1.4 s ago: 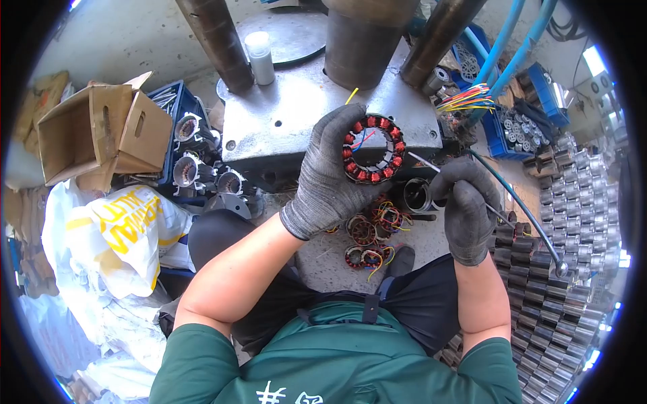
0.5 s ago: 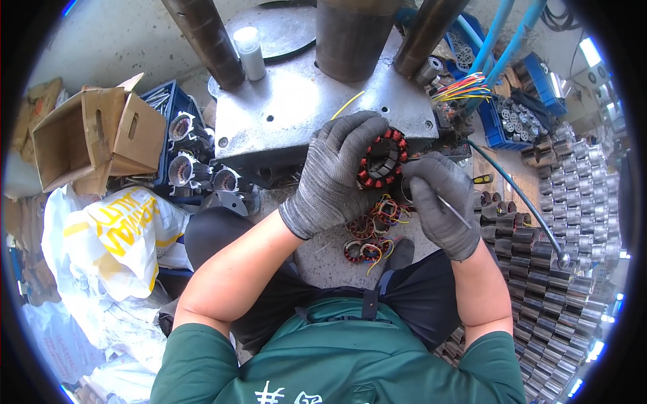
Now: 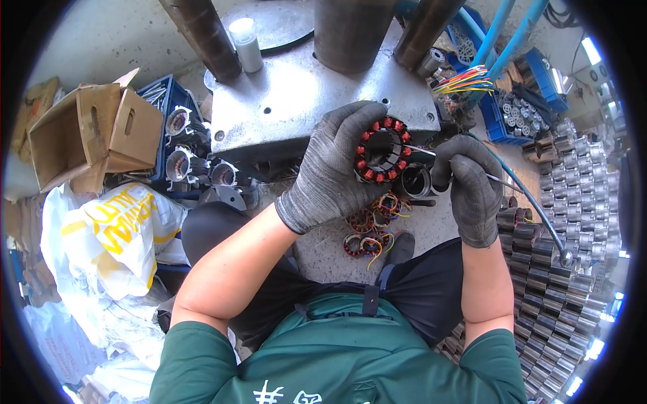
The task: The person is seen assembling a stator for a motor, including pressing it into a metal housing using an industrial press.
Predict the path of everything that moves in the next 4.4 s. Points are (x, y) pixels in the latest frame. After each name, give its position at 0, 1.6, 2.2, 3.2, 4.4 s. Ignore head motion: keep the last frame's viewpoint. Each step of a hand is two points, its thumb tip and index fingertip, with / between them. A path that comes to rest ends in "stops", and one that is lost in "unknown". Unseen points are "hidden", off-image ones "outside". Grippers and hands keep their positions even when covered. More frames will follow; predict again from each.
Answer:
stator with red windings and coloured leads: (383, 150) (388, 161) (357, 123) (365, 140) (371, 149)
thin metal rod tool: (460, 166) (434, 178) (471, 178) (449, 170) (459, 175)
left hand: (386, 180)/(380, 108) (383, 182)/(393, 123) (375, 150)/(345, 92) (319, 102)/(387, 129) (341, 110)/(389, 136)
right hand: (457, 161)/(438, 151) (411, 165)/(405, 159) (465, 165)/(447, 151) (440, 167)/(417, 157) (456, 175)/(431, 163)

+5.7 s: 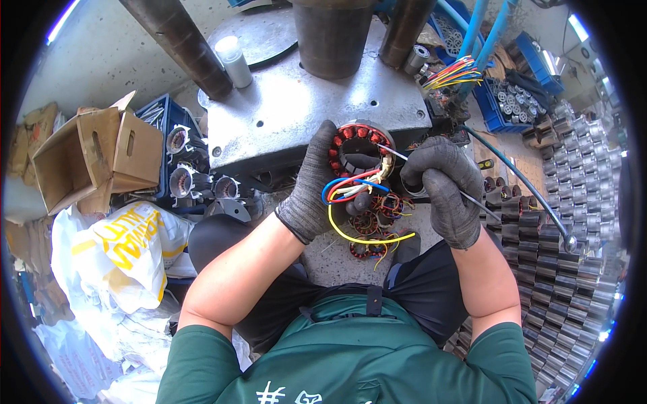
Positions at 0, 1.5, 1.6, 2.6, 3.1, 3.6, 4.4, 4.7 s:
stator with red windings and coloured leads: (362, 151) (362, 146) (361, 141) (384, 149) (344, 139) (335, 131) stops
thin metal rod tool: (443, 180) (453, 144) (443, 155) (426, 157) (443, 103) (408, 181) (408, 182) (424, 153)
left hand: (315, 121)/(379, 142) (320, 117)/(372, 136) (317, 116)/(375, 135) (385, 189)/(372, 116) (349, 149)/(353, 123) (333, 135)/(341, 114) (343, 138)/(342, 111) (335, 133)/(343, 113)
right hand: (425, 176)/(410, 170) (433, 128)/(426, 119) (428, 143)/(415, 131) (387, 153)/(382, 137) (459, 105)/(435, 97) (400, 177)/(386, 173) (391, 169)/(380, 169) (420, 144)/(402, 146)

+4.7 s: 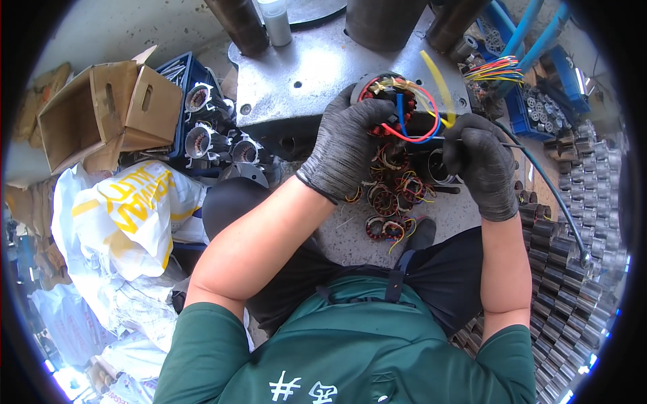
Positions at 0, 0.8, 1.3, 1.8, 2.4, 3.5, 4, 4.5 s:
stator with red windings and coloured leads: (385, 102) (355, 82) (430, 106) (446, 135) (447, 149) (425, 144) stops
thin metal rod tool: (477, 141) (403, 67) stops
left hand: (385, 105)/(390, 86) (349, 87)/(402, 102) (421, 130)/(424, 121) (406, 124)/(411, 106) (413, 145)/(435, 132) (417, 146)/(412, 120) (417, 145)/(405, 124) (414, 138)/(405, 123)
right hand: (470, 131)/(449, 130) (423, 95)/(427, 61) (441, 137)/(429, 78) (486, 140)/(437, 107) (452, 166)/(436, 117) (415, 168)/(426, 116) (421, 160)/(424, 117) (414, 167)/(422, 116)

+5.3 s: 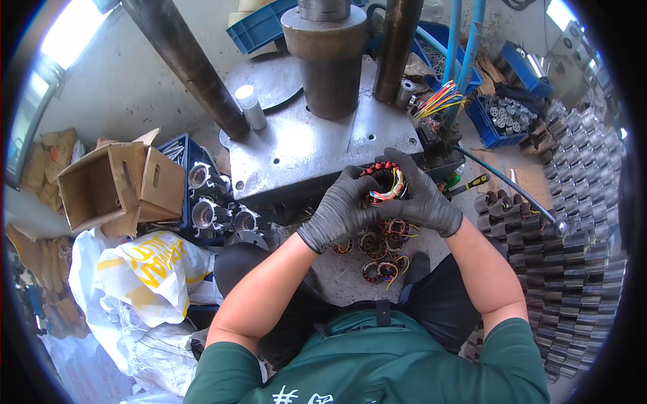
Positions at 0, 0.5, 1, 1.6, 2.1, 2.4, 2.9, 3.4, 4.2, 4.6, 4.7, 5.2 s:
stator with red windings and coloured leads: (384, 184) (387, 182) (407, 108) outside outside outside outside stops
shiny cylindrical motor housing: hidden hidden hidden hidden hidden hidden hidden hidden hidden (211, 253) (186, 221) outside
blue press lever with metal knob: (514, 185) (514, 185) (514, 185) (514, 185) (514, 185) (514, 185) (514, 185) (517, 180) (521, 173) (497, 132) (487, 136) (501, 137)
left hand: (386, 212)/(378, 187) (388, 218)/(383, 186) (384, 147)/(392, 108) outside outside outside outside (231, 260)/(226, 249) (249, 325)/(235, 323) (197, 276)/(204, 262) (173, 249)/(184, 225) (364, 30)/outside
right hand: (380, 213)/(384, 152) (375, 199)/(384, 155) (393, 155)/(434, 101) (373, 154)/(385, 118) (358, 166)/(369, 126) (355, 176)/(362, 134) (378, 170)/(380, 131) (461, 165)/(451, 148) (551, 192)/(566, 182) (554, 103)/(565, 106) (551, 100)/(561, 101) (546, 109)/(555, 109)

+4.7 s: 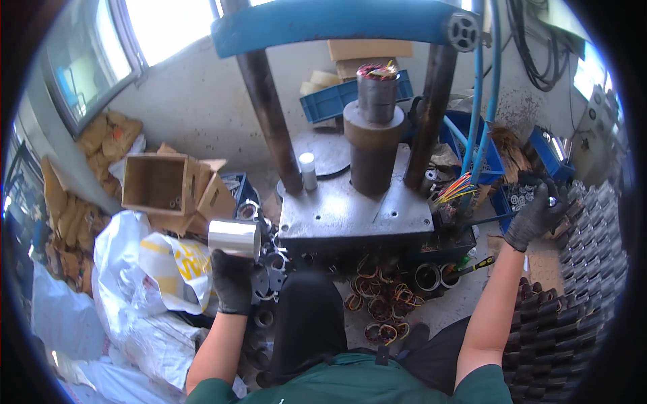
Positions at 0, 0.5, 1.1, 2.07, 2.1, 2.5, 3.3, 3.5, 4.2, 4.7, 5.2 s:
shiny cylindrical motor housing: (235, 239) (385, 103) (366, 57) (371, 60) (371, 61) (378, 60) (382, 58) (383, 57) (381, 61) (378, 61) (375, 70)
blue press lever with metal knob: (490, 219) (501, 220) (513, 227) (498, 249) (495, 252) (485, 271) (487, 272) (488, 272) (507, 220) (485, 273) (485, 274)
left hand: (217, 255)/(231, 242) (395, 134)/(371, 75) (384, 60)/(356, 42) (390, 84)/(359, 67) (391, 88)/(361, 71) (396, 91)/(365, 76) (399, 92)/(369, 75) (400, 91)/(370, 75) (402, 93)/(364, 62) stops
right hand: (544, 182)/(556, 181) (538, 191)/(549, 189) (546, 193)/(543, 188) (516, 258)/(514, 246) (511, 271)/(510, 259) (486, 328)/(491, 326) (486, 329)/(494, 326) (487, 327)/(495, 325) (541, 178)/(538, 171) (483, 328)/(489, 324) (481, 326)/(490, 327)

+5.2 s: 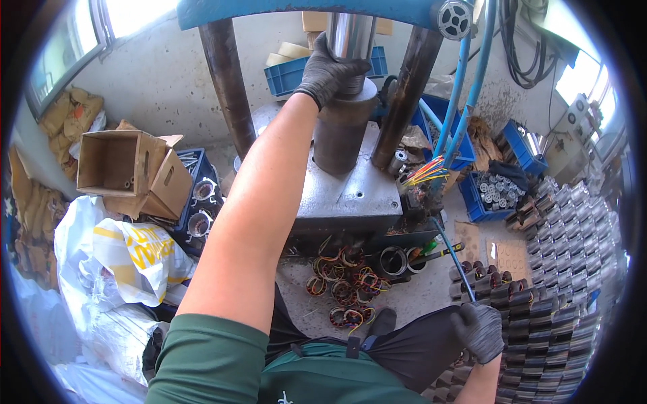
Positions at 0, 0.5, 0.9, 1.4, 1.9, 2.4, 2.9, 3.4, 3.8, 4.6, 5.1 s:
shiny cylindrical motor housing: (351, 40) (349, 48) (348, 51) (349, 53) (351, 54) (351, 55) (351, 55) (349, 55) (349, 54) (288, 161) (296, 166)
short steel fixture sleeve: (350, 84) (350, 84) (350, 84) (350, 84) (350, 84) (350, 84) (350, 84) (350, 84) (350, 84) (321, 190) (322, 193)
blue press lever with metal knob: (456, 262) (459, 260) (460, 256) (460, 256) (460, 251) (460, 252) (460, 251) (483, 226) (483, 198) (451, 246) (447, 254)
left hand: (372, 66)/(336, 36) (368, 60)/(336, 43) (368, 61)/(338, 47) (367, 63)/(338, 51) (367, 63)/(338, 52) (369, 64)/(338, 51) (368, 64)/(339, 53) (367, 66)/(338, 56) (366, 69)/(338, 56) (292, 175)/(306, 156) (305, 180)/(305, 160)
right hand: (454, 316)/(463, 317) (460, 313)/(467, 312) (469, 305)/(467, 294) (471, 306)/(468, 295) (476, 301)/(474, 290) (476, 302)/(474, 293) (479, 299)/(476, 291) (524, 203)/(520, 193) (509, 142)/(511, 136) (470, 268)/(477, 241) (308, 213)/(331, 155)

